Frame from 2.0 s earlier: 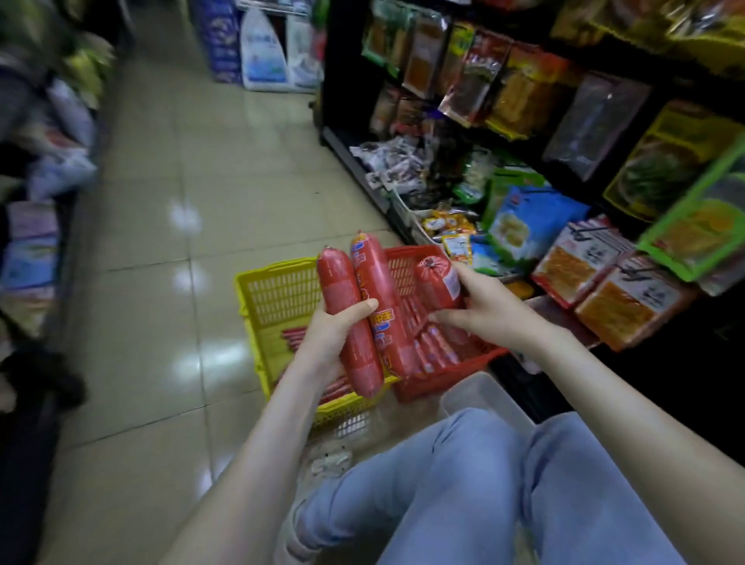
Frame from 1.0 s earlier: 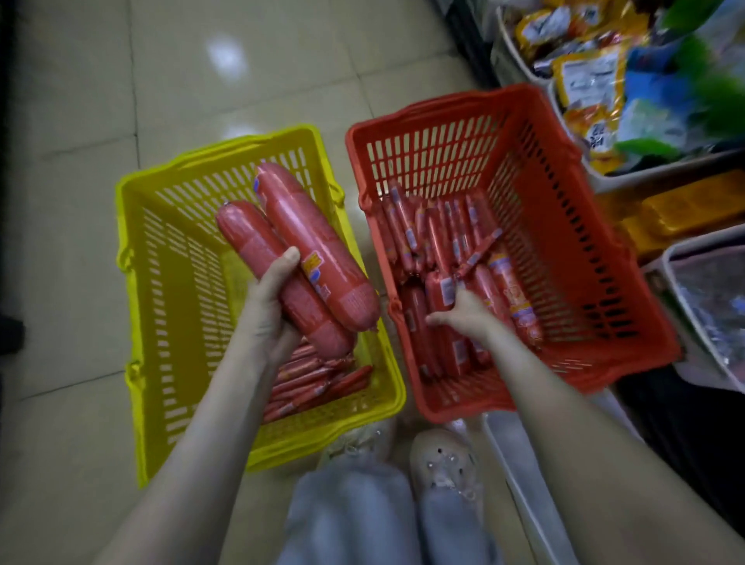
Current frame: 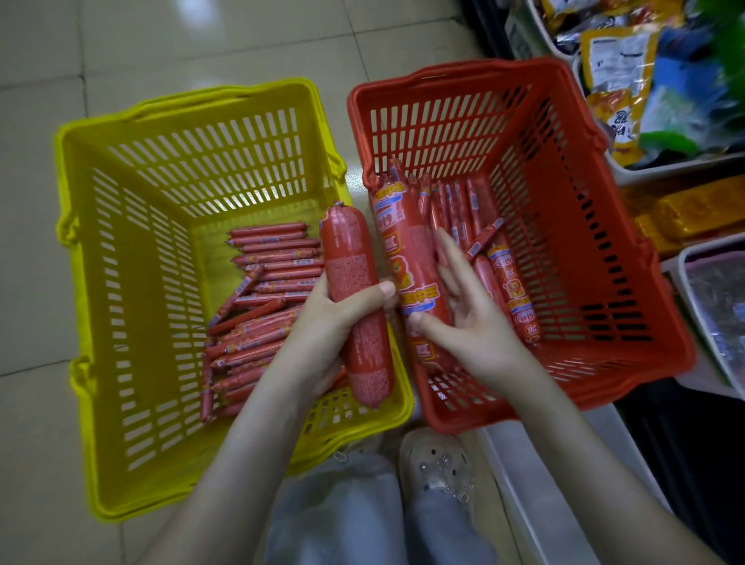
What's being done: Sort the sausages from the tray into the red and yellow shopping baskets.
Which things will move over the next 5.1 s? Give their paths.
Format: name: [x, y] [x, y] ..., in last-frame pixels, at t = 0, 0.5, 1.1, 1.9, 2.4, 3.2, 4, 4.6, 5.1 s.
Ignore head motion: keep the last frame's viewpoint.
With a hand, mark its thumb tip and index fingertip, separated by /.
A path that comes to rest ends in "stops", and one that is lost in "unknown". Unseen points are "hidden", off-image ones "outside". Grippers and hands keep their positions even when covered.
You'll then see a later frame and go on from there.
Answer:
thick red sausage: [412, 266] [446, 297] [451, 302] [458, 309] stops
thick red sausage: [355, 303] [349, 304] [394, 266] [484, 291] [492, 305] stops
bunch of thin red sausages: hidden hidden hidden hidden hidden [246, 353] hidden [597, 485] [544, 469]
left hand: [395, 295]/[386, 276] [381, 281]/[366, 273] [392, 271]/[397, 252] [402, 306]/[390, 257] [286, 368]/[277, 317] unknown
right hand: [408, 320]/[432, 235] [470, 334]/[446, 273] [393, 321]/[409, 232] [450, 300]/[472, 253] [321, 353]/[289, 293] [200, 477]/[179, 336] unknown

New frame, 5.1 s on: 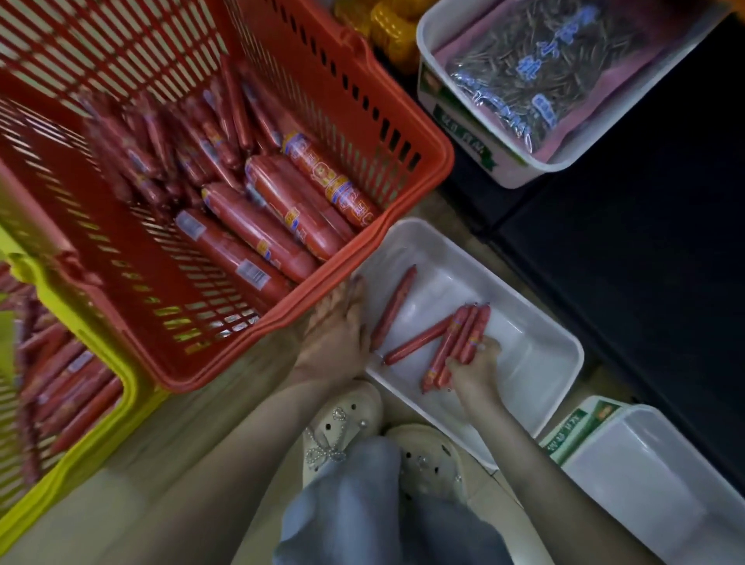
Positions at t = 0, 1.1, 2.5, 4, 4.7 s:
bunch of thin red sausages: [442, 340] [410, 320] [398, 313] stops
left hand: [366, 327]/[360, 284] [388, 346]/[378, 304] [371, 388]/[393, 350] [31, 411]/[29, 390] unknown
right hand: [450, 364]/[470, 338] [397, 367]/[434, 306] [392, 336]/[392, 265] [41, 358]/[56, 348] unknown

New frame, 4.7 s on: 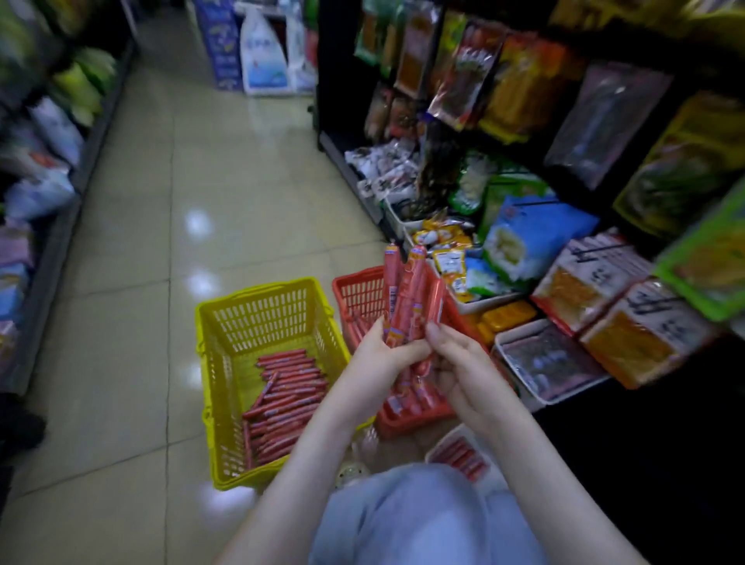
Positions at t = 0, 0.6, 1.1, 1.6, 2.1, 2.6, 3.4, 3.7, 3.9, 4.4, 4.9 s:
bunch of thin red sausages: [411, 309] [650, 431] [671, 428] [530, 429] [478, 476] [474, 473] [492, 521] [484, 506] [484, 503] [487, 478] hidden
left hand: [436, 345]/[428, 321] [659, 445]/[677, 436] [657, 446]/[669, 443] [509, 414]/[510, 416] [458, 465]/[456, 460] [468, 474]/[466, 471] [452, 472]/[456, 448] [453, 472]/[451, 451] [453, 471]/[451, 453] [473, 453]/[468, 447] [430, 380]/[430, 370]
right hand: [424, 330]/[401, 323] [663, 432]/[631, 409] [663, 424]/[655, 412] [526, 445]/[526, 437] [478, 504]/[483, 496] [472, 495]/[482, 494] [493, 526]/[518, 528] [472, 516]/[509, 506] [465, 520]/[499, 494] [484, 478]/[500, 452] [461, 385]/[457, 356]

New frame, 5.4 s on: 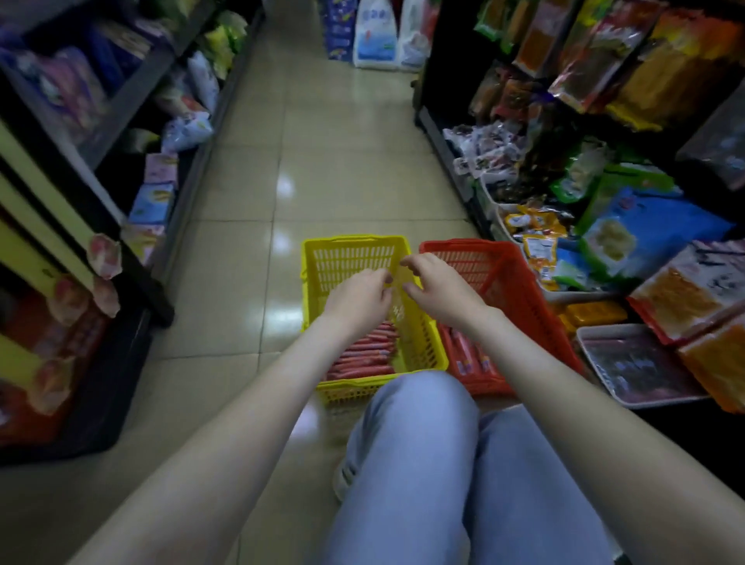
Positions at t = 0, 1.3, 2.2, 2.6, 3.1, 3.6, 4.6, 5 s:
bunch of thin red sausages: hidden [360, 366] [408, 265] [464, 275] [484, 310] [509, 288] [549, 491] [528, 498]
left hand: [389, 284]/[388, 276] [347, 364]/[347, 353] [386, 286]/[380, 278] [469, 329]/[461, 320] [494, 310]/[489, 335] [519, 280]/[513, 308] [556, 461]/[559, 460] [533, 468]/[529, 464]
right hand: [405, 284]/[402, 263] [373, 359]/[366, 348] [427, 258]/[457, 215] [481, 256]/[447, 262] [487, 284]/[462, 284] [519, 267]/[503, 264] [567, 490]/[569, 489] [538, 513]/[555, 512]

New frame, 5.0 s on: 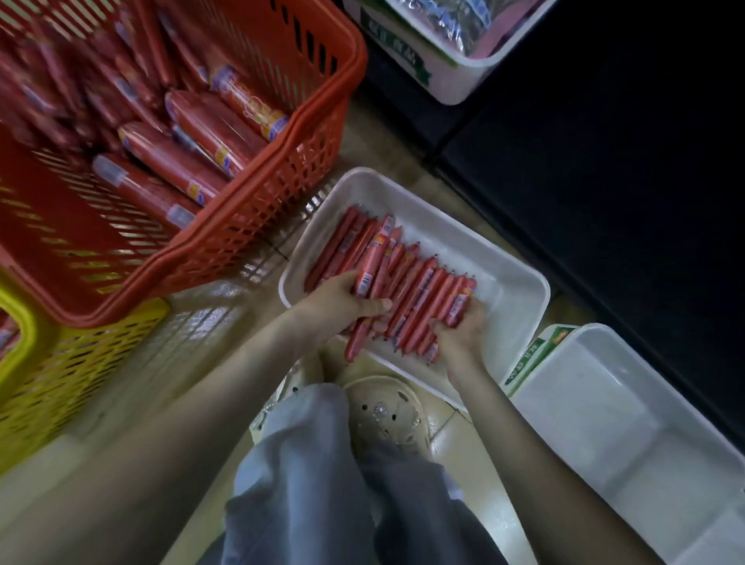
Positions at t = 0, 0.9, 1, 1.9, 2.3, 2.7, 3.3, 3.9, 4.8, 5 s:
bunch of thin red sausages: [419, 303] [452, 321] [451, 320] [459, 318] [451, 328] [451, 328] hidden hidden hidden hidden
left hand: [388, 308]/[385, 295] [398, 308]/[386, 306] [396, 307]/[384, 302] [371, 313]/[385, 256] [380, 314]/[386, 262] [363, 289]/[373, 222] unknown
right hand: [434, 322]/[454, 301] [469, 318]/[481, 307] [454, 327]/[476, 304] [449, 327]/[485, 292] [423, 342]/[462, 299] [444, 299]/[475, 201] unknown

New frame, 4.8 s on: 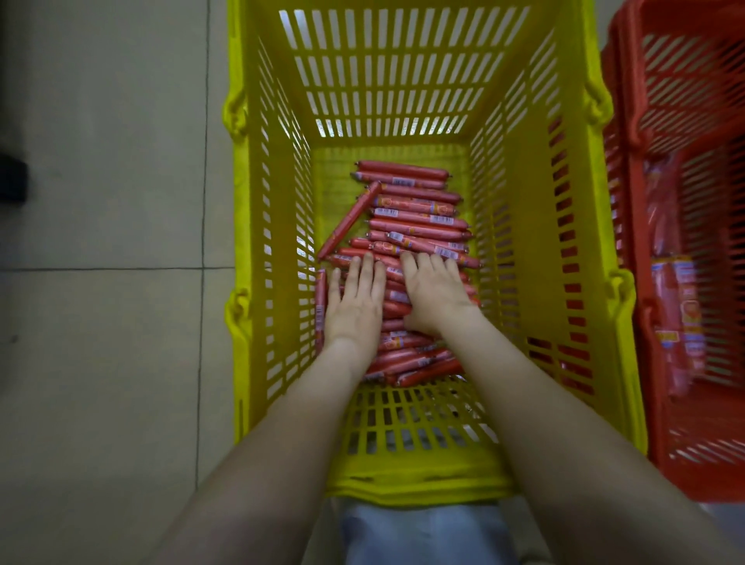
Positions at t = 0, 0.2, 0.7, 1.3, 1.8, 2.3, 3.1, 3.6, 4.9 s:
bunch of thin red sausages: [396, 280] [397, 284] [422, 287] hidden hidden hidden hidden hidden [678, 506]
left hand: [367, 301]/[375, 251] [374, 305]/[382, 248] [402, 293]/[414, 272] unknown
right hand: [406, 312]/[406, 253] [410, 307]/[407, 274] [441, 286]/[432, 264] unknown

